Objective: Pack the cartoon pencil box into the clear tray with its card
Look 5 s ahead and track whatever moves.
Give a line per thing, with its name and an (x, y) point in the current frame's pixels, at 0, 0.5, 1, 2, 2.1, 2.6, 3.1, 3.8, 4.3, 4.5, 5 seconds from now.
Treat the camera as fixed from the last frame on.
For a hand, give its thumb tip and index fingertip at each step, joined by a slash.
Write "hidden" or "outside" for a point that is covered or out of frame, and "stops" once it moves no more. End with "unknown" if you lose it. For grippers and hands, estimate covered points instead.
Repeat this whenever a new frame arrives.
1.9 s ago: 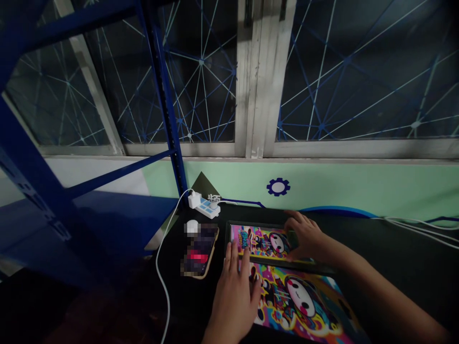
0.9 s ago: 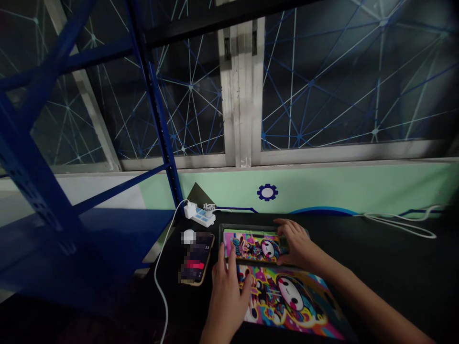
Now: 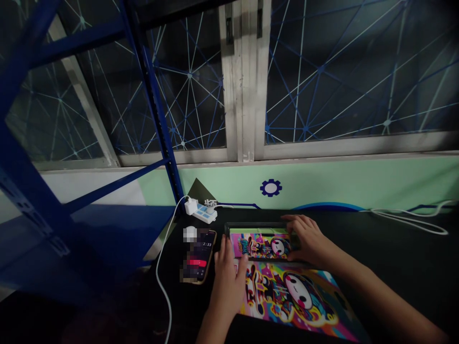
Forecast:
green cartoon pencil box: (264, 246) (264, 241) (291, 313) (287, 296) (287, 295) (294, 298) (290, 294) (289, 303) (283, 303) stops
left hand: (241, 255)/(229, 236) (236, 259)/(225, 237) (246, 317)/(239, 279) (251, 323)/(240, 268) (252, 326)/(239, 267) (253, 330)/(237, 267) (245, 306)/(242, 274) (253, 331)/(235, 272) (253, 333)/(241, 272) (255, 334)/(236, 262) (254, 335)/(234, 261)
right hand: (290, 250)/(289, 236) (292, 244)/(283, 232) (341, 334)/(319, 305) (306, 320)/(291, 284) (306, 318)/(293, 286) (325, 267)/(321, 257) (335, 314)/(324, 273) (327, 281)/(323, 279) (280, 284)/(280, 275) (272, 281)/(280, 281) (274, 280)/(282, 279)

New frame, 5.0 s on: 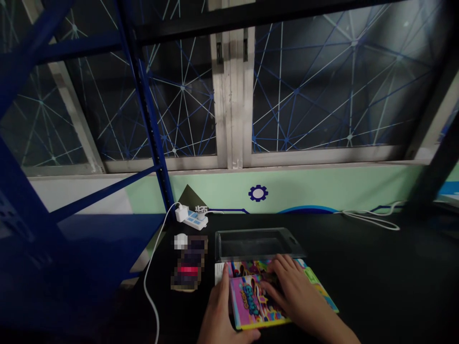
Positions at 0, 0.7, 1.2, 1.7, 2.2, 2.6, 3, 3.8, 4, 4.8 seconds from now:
green cartoon pencil box: (271, 302) (270, 303) (274, 296) (284, 304) (282, 299) (286, 305) (285, 307) (276, 308) (279, 309) (266, 255)
left hand: (245, 337)/(225, 265) (249, 342)/(232, 264) (249, 334)/(226, 266) (248, 321)/(227, 269) outside/(226, 268) (239, 340)/(229, 275) (240, 297)/(237, 273) (235, 309)/(216, 267) (235, 310)/(215, 267) (235, 265)/(220, 244)
right hand: (262, 280)/(270, 279) (252, 271)/(261, 278) (295, 300)/(296, 297) (345, 337)/(336, 327) (345, 310)/(323, 292) (356, 330)/(331, 309) (354, 329)/(335, 280) (328, 313)/(318, 284) (334, 316)/(324, 284) (296, 275)/(295, 238)

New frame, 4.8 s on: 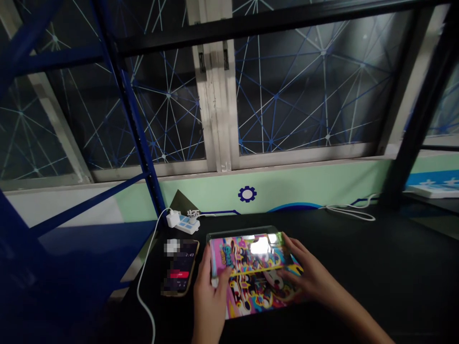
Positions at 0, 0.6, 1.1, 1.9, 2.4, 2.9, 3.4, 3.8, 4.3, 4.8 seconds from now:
green cartoon pencil box: (252, 254) (241, 244) (244, 247) (244, 258) (244, 260) (243, 260) (219, 255) (210, 255) hidden hidden
colorful cartoon backing card: (261, 292) (261, 292) (262, 286) (361, 290) (366, 264) (341, 256) (280, 253) (254, 247) (246, 253) (250, 254)
clear plastic tray: (245, 235) (245, 235) (245, 235) (245, 235) (245, 235) (245, 235) (245, 235) (204, 257) hidden hidden
left hand: (223, 267)/(209, 247) (222, 249)/(211, 235) (244, 248)/(237, 234) (247, 258)/(250, 248) (246, 258)/(250, 249) (247, 259)/(250, 249) (244, 250)/(238, 234) (213, 261)/(204, 245) (211, 270)/(204, 254) (201, 263)/(195, 254)
right hand: (281, 272)/(279, 236) (262, 247)/(262, 229) (260, 291)/(249, 262) (350, 298)/(323, 278) (341, 276)/(318, 258) (319, 270)/(296, 256) (251, 286)/(235, 255) (280, 251)/(283, 235) (290, 258)/(289, 246) (292, 258)/(291, 247)

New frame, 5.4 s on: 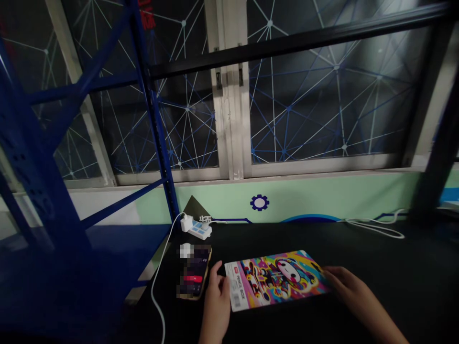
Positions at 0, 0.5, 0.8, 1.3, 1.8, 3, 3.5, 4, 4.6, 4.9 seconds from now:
green cartoon pencil box: hidden hidden (273, 267) (275, 283) (267, 276) (263, 273) (263, 276) (272, 279) (270, 259) (264, 263)
colorful cartoon backing card: (276, 280) (278, 285) (283, 283) (283, 302) (272, 296) (268, 272) (268, 280) (275, 299) (277, 280) (280, 282)
clear plastic tray: hidden hidden hidden (276, 282) (270, 277) (266, 273) (266, 277) (273, 279) (272, 258) (264, 262)
left hand: (228, 274)/(221, 262) (226, 280)/(225, 274) (228, 285)/(227, 285) (233, 291)/(233, 291) (239, 292)/(223, 266) (228, 291)/(222, 270) (232, 297)/(228, 273) (230, 301)/(227, 269) (230, 271)/(228, 272) (232, 262)/(231, 259)
right hand: (324, 273)/(321, 273) (327, 286)/(328, 294) (332, 287)/(331, 287) (334, 304)/(313, 286) (313, 302)/(306, 274) (307, 296)/(305, 266) (305, 291)/(299, 271) (310, 287)/(309, 273) (321, 270)/(324, 256) (298, 250)/(299, 248)

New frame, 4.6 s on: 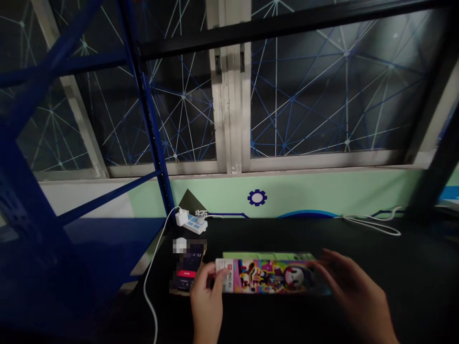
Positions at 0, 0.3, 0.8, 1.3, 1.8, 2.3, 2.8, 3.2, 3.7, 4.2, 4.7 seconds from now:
green cartoon pencil box: (267, 256) (260, 260) (250, 266) (239, 271) (236, 259) (249, 257) (249, 252) (248, 256) (244, 254) (245, 255) (241, 243)
colorful cartoon backing card: (273, 277) (274, 277) (285, 281) (305, 276) (298, 262) (371, 259) (313, 279) (262, 297) (258, 277) stops
clear plastic tray: (268, 255) (260, 259) (246, 264) (233, 270) (228, 257) (250, 254) stops
left hand: (225, 269)/(223, 269) (227, 258)/(226, 255) (228, 271)/(222, 257) (229, 272)/(229, 260) (243, 268)/(232, 248) (246, 258)/(237, 249) (245, 253)/(238, 249) (241, 261)/(237, 248) (242, 264)/(235, 250) (241, 265)/(232, 244) (232, 260)/(218, 238)
right hand: (319, 268)/(322, 253) (295, 247)/(296, 244) (271, 291)/(264, 272) (288, 299)/(271, 277) (282, 279)/(266, 267) (357, 274)/(334, 253) unknown

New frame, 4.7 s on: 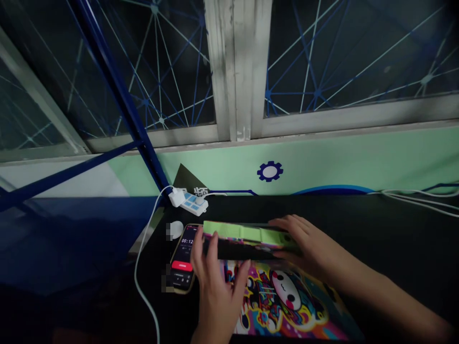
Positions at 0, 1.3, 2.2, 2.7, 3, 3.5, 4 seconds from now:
green cartoon pencil box: (250, 237) (286, 323) (290, 325) (299, 325) (288, 302) (257, 236) (255, 240)
left hand: (237, 260)/(217, 235) (235, 338)/(220, 279) (238, 333)/(219, 283) (243, 338)/(222, 280) (239, 314)/(217, 268) (225, 245)/(215, 235) (221, 252)/(209, 235)
right hand: (278, 250)/(270, 230) outside/(309, 299) (347, 320)/(330, 286) outside/(335, 272) outside/(326, 266) (284, 257)/(282, 218) (285, 262)/(281, 221)

